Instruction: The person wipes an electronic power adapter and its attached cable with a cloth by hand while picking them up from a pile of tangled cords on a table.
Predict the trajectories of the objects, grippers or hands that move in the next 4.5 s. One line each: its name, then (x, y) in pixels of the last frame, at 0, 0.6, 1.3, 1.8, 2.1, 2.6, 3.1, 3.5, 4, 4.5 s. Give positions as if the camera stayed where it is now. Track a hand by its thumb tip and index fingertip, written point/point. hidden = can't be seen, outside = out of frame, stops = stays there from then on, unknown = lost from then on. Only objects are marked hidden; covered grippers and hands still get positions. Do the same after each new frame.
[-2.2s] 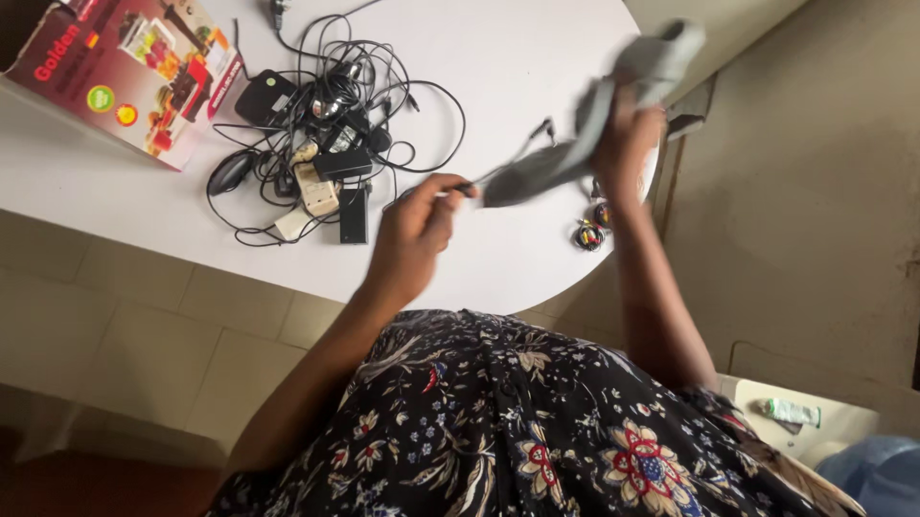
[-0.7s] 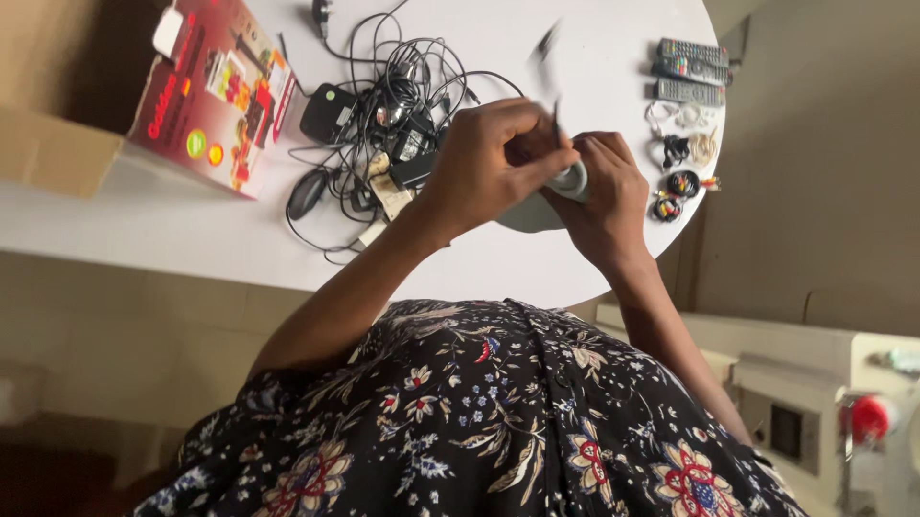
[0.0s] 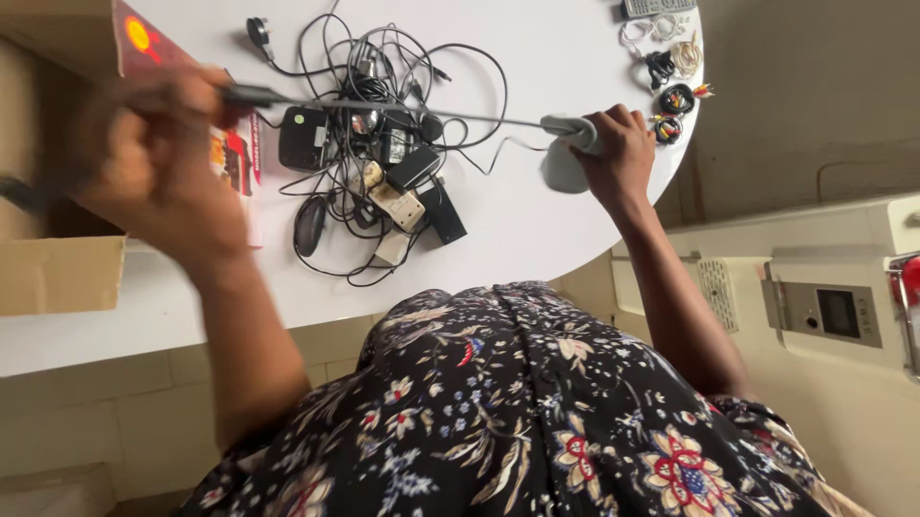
grey cleaning cloth: (568, 149) (524, 189) (526, 134) (515, 151) (516, 141) (529, 135) (524, 155) (535, 138) (521, 148) (511, 148)
black power adapter with cable: (413, 168) (419, 170) (425, 173) (444, 177) (455, 180) hidden hidden hidden (428, 146) (487, 218)
left hand: (197, 86)/(204, 97) (489, 166)/(486, 160) (382, 151)/(387, 172) (471, 140)/(473, 141) (448, 146)/(436, 179) (246, 120)/(248, 129) (507, 115)/(481, 133) (517, 122)/(504, 140) (446, 126)/(460, 128) (491, 176)/(511, 175)
right hand: (568, 147)/(580, 126) (521, 192)/(512, 158) (518, 127)/(529, 100) (512, 143)/(507, 119) (516, 132)/(529, 106) (527, 123)/(542, 91) (520, 145)/(527, 111) (534, 130)/(541, 94) (547, 109)/(558, 90) (551, 104)/(559, 83)

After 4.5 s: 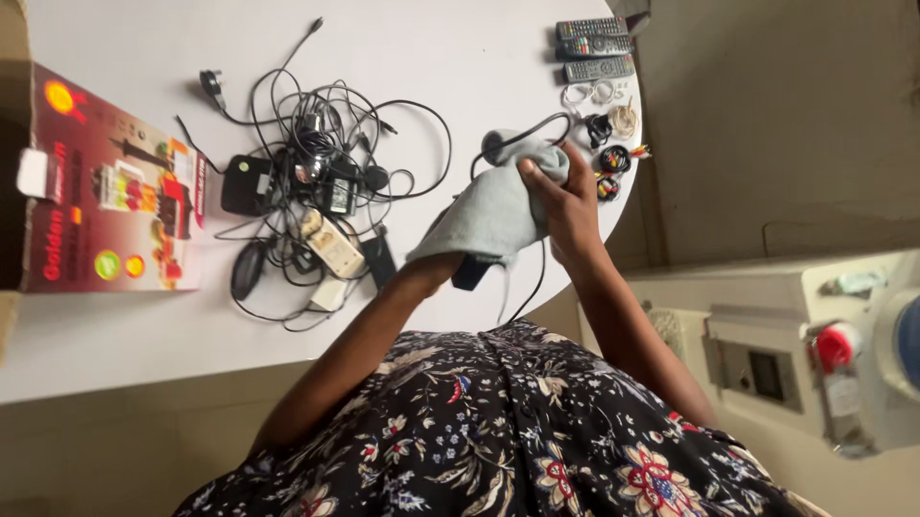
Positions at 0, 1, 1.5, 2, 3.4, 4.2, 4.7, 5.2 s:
grey cleaning cloth: (496, 205) (381, 150) (366, 225) (382, 207) (402, 195) (426, 270) (498, 241) (473, 247)
black power adapter with cable: (473, 269) (435, 221) (401, 214) (362, 206) (422, 245) (387, 237) (422, 210) (459, 199)
left hand: (477, 230)/(495, 228) (392, 180)/(436, 176) (340, 178)/(417, 156) (327, 178)/(383, 156) (399, 206)/(415, 203) (388, 215)/(375, 204) (382, 181)/(416, 177) (446, 189)/(473, 182)
right hand: (532, 169)/(540, 150) (392, 154)/(379, 106) (381, 273)/(360, 200) (395, 252)/(382, 178) (396, 192)/(390, 147) (416, 229)/(404, 197) (499, 240)/(511, 177) (484, 205)/(488, 149)

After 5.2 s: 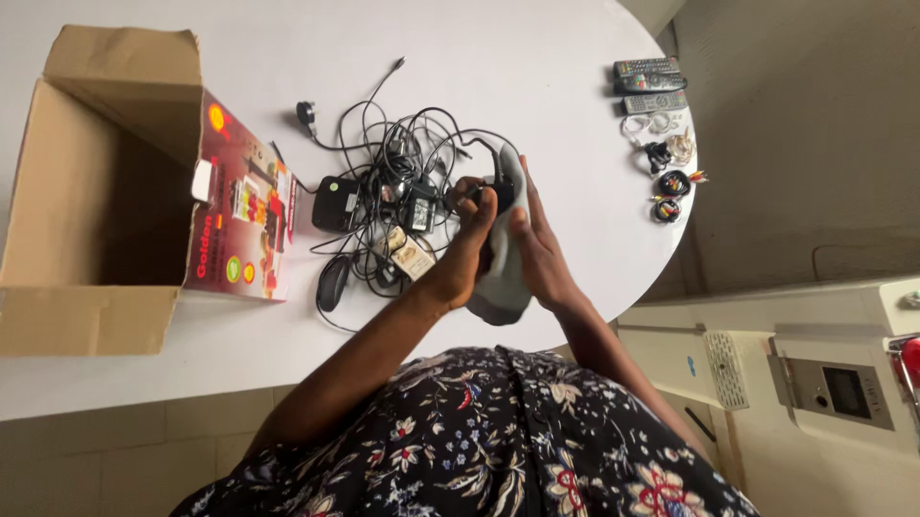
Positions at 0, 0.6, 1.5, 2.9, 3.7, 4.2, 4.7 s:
grey cleaning cloth: (506, 251) (543, 250) (484, 207) (532, 242) (524, 191) (534, 263) (573, 287)
black power adapter with cable: (493, 208) (442, 181) (444, 183) (514, 253) (528, 260) (573, 230) (600, 243)
left hand: (481, 197)/(506, 194) (404, 150)/(426, 116) (490, 216)/(481, 174) (527, 234)/(542, 198) (512, 213)/(546, 207) (491, 219)/(496, 216) (481, 236)/(480, 196)
right hand: (517, 211)/(522, 161) (539, 236)/(559, 186) (544, 238)/(516, 230) (555, 247)/(540, 223) (550, 184)/(545, 162) (606, 219)/(577, 224) (643, 236)/(613, 235)

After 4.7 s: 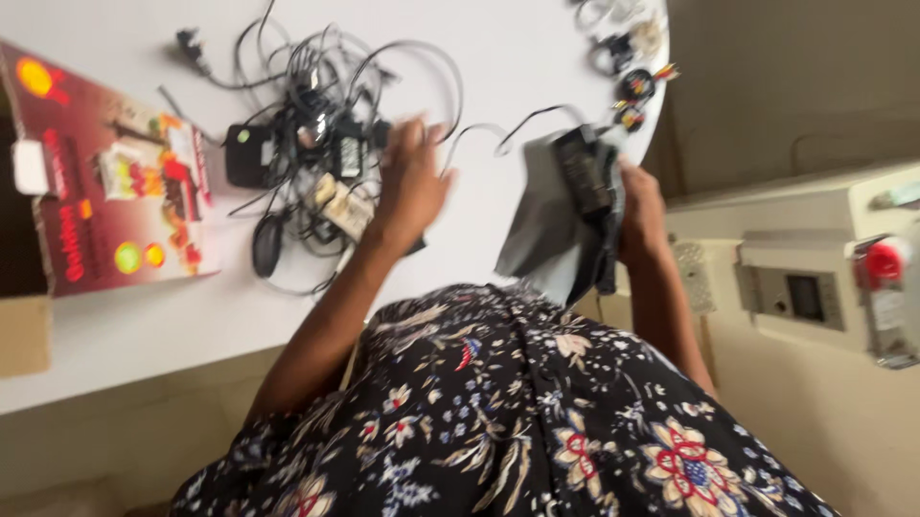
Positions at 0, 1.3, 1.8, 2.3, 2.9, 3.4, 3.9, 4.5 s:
grey cleaning cloth: (558, 223) (531, 62) (566, 112) (576, 142) (543, 118) (529, 163) (535, 197) (531, 209)
black power adapter with cable: (585, 172) (543, 141) (533, 166) (550, 183) (524, 37) (502, 67) (429, 62) (407, 125)
left hand: (454, 174)/(449, 128) (551, 179)/(530, 143) (515, 183)/(530, 168) (554, 234)/(552, 142) (503, 99)/(496, 22) (545, 73)/outside (407, 2)/outside (403, 68)/(384, 59)
right hand: (632, 161)/(599, 162) outside (599, 82)/(601, 47) (613, 56)/(578, 63) (593, 44)/(551, 35) (550, 71)/(531, 86) (534, 150)/(525, 156) (516, 178)/(525, 185)

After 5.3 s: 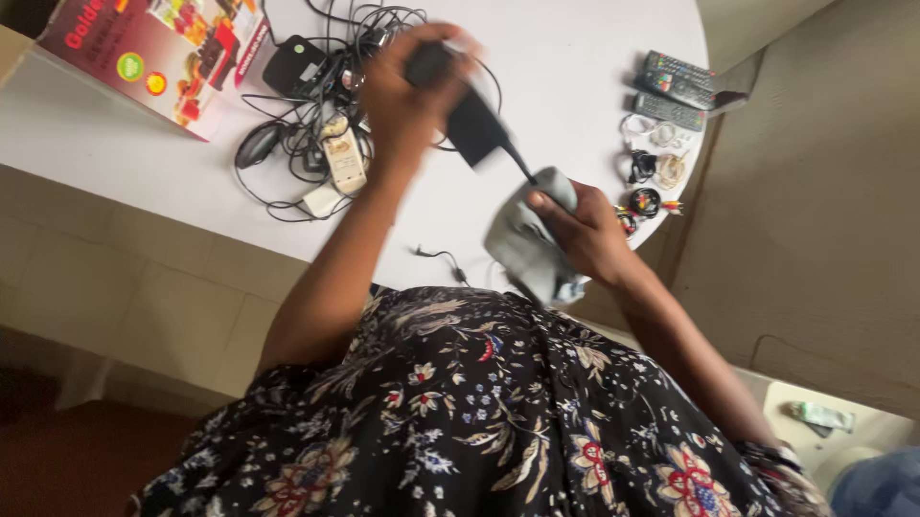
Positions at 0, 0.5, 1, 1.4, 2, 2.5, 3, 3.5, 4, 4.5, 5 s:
grey cleaning cloth: (535, 241) (624, 249) (595, 257) (582, 245) (603, 261) (582, 209) (619, 243) (599, 240) (630, 221) (581, 225) (670, 166)
black power adapter with cable: (463, 109) (311, 101) (417, 165) (429, 174) (428, 168) hidden hidden hidden (466, 152) stops
left hand: (474, 60)/(458, 43) (290, 52)/(286, 64) (405, 140)/(397, 139) (500, 176)/(516, 144) (403, 115)/(409, 121) (509, 160)/(515, 170) (467, 201)/(478, 159) (503, 199)/(499, 202) (454, 169)/(450, 177) (538, 206)/(518, 193) (496, 177)/(496, 196)
right hand: (536, 196)/(529, 211) (629, 211)/(626, 215) (605, 223)/(601, 228) (586, 218)/(582, 220) (598, 240)/(597, 233) (578, 190)/(577, 165) (603, 219)/(604, 202) (577, 218)/(575, 200) (616, 192)/(614, 179) (573, 208)/(569, 182) (685, 169)/(693, 144)

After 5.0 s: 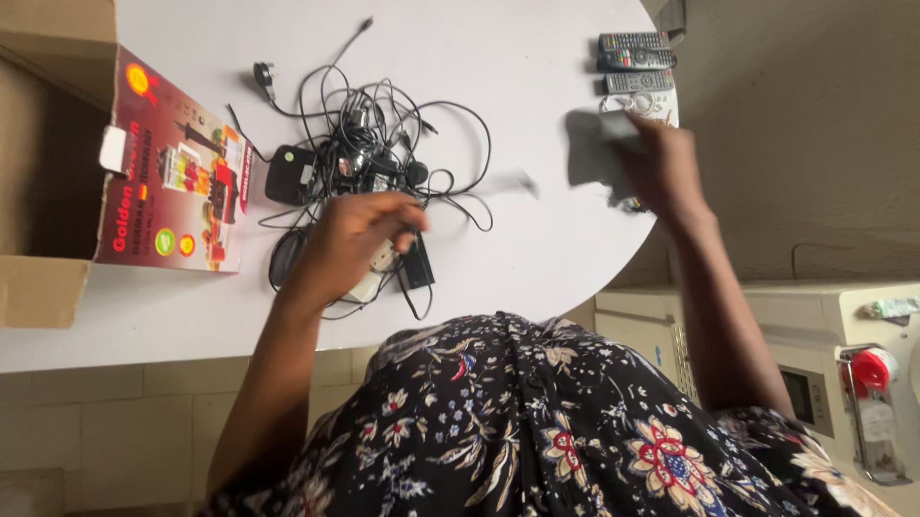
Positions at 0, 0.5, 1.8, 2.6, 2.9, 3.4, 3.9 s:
grey cleaning cloth: (597, 151) (478, 185) (553, 223) (513, 205) (518, 203) (584, 178) (545, 200)
black power adapter with cable: (390, 206) (387, 207) (438, 198) (452, 193) (449, 196) (438, 188) (407, 204)
left hand: (420, 220)/(429, 236) (461, 202)/(465, 180) (424, 231)/(415, 227) (504, 222)/(487, 249) (511, 223)/(489, 243) (482, 206)/(485, 227) (541, 224)/(536, 225)
right hand: (610, 150)/(611, 125) (498, 206)/(492, 180) (572, 214)/(570, 196) (508, 179)/(505, 183) (517, 157)/(518, 162) (648, 113)/(620, 138) (561, 170)/(546, 176)

